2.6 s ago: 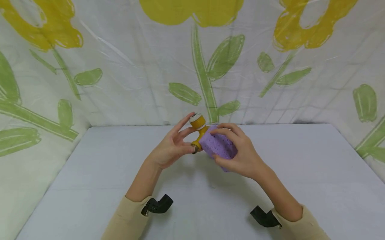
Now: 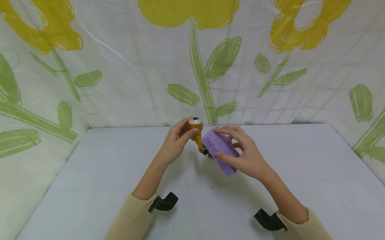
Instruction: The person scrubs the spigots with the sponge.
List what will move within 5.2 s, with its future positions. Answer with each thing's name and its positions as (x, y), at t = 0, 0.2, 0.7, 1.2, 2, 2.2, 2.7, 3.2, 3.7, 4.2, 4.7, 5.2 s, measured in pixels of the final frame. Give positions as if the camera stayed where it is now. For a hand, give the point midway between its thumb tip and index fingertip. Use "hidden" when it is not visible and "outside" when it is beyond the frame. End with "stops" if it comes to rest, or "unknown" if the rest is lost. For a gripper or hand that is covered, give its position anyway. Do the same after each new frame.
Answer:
purple sponge: (220, 151) (220, 152) (225, 145) (231, 140) (232, 139) (232, 139) (233, 141) (234, 138) (235, 138) (225, 142) (223, 143) (219, 144)
left hand: (195, 125) (194, 124) (192, 127) (193, 128) (193, 131) (193, 133) (193, 132) (193, 132) (194, 132) (195, 129) (196, 131) (192, 126)
right hand: (213, 143) (213, 143) (221, 135) (228, 128) (228, 128) (228, 129) (229, 129) (227, 131) (226, 132) (219, 138) (215, 141) (212, 143)

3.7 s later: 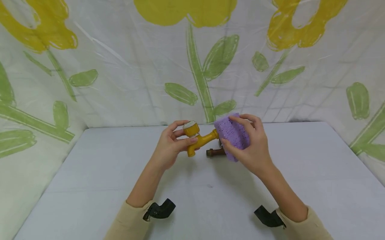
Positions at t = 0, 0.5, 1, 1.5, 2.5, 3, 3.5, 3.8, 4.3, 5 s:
purple sponge: (233, 137) (223, 141) (221, 142) (217, 144) (215, 144) (214, 145) (217, 145) (220, 144) (218, 148) (220, 149)
right hand: (224, 131) (217, 137) (213, 140) (210, 143) (208, 146) (207, 146) (210, 143) (212, 143) (210, 145) (211, 146)

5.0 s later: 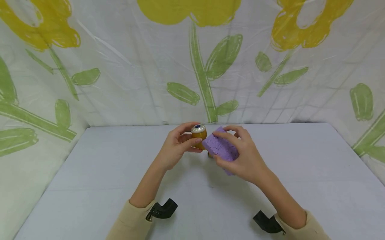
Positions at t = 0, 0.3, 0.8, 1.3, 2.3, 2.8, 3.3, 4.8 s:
purple sponge: (221, 149) (223, 147) (223, 146) (222, 144) (224, 141) (222, 143) (224, 141) (216, 148)
left hand: (198, 132) (198, 133) (198, 132) (195, 129) (195, 127) (195, 127) (197, 129) (192, 126)
right hand: (213, 146) (214, 145) (215, 145) (214, 146) (225, 133) (224, 135) (226, 132) (216, 140)

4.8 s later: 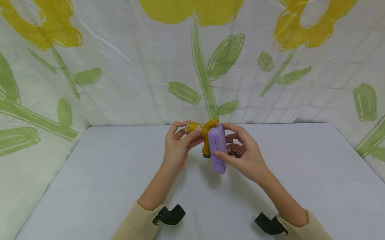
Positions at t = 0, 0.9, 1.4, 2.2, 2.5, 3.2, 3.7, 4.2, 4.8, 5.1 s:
yellow spigot: (205, 133) (207, 133) (207, 133) (205, 132) (205, 131) (204, 131) (200, 128) (199, 126) (201, 128) (204, 130)
purple sponge: (218, 148) (219, 147) (219, 147) (218, 150) (218, 153) (218, 154) (218, 159) (213, 155) (215, 154) (219, 149)
left hand: (193, 126) (194, 126) (194, 127) (191, 127) (190, 126) (189, 125) (184, 123) (183, 122) (186, 123) (188, 125)
right hand: (218, 140) (219, 139) (219, 139) (217, 142) (216, 144) (216, 145) (215, 147) (215, 146) (217, 143) (221, 140)

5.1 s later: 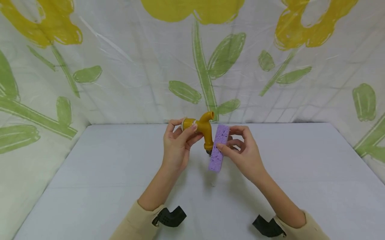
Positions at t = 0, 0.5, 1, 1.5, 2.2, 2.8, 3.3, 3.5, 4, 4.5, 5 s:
yellow spigot: (204, 129) (206, 131) (205, 135) (208, 140) (207, 141) (213, 146) (216, 148) stops
purple sponge: (219, 148) (219, 150) (219, 152) (220, 146) (220, 143) (229, 136) (233, 131) stops
left hand: (188, 124) (191, 124) (197, 123) (204, 129) (204, 130) (211, 135) stops
right hand: (221, 139) (219, 140) (217, 140) (220, 136) (221, 133) (231, 126) (236, 123) stops

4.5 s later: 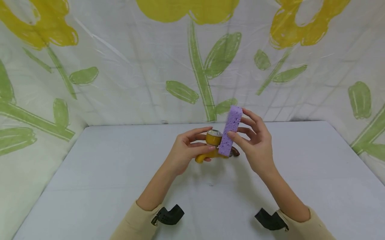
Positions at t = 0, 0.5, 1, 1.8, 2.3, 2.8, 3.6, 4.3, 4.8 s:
yellow spigot: (212, 149) (213, 149) (214, 148) (213, 147) (209, 145) (204, 143) (202, 141) (204, 146) (202, 147)
purple sponge: (230, 131) (231, 130) (233, 129) (235, 129) (234, 130) (230, 139) (228, 146) (233, 147) (239, 151)
left hand: (210, 138) (210, 137) (208, 136) (208, 137) (200, 130) (198, 130) (194, 129) (197, 135) (198, 137)
right hand: (233, 123) (233, 121) (236, 120) (238, 120) (237, 121) (232, 126) (227, 133) (229, 134) (229, 140)

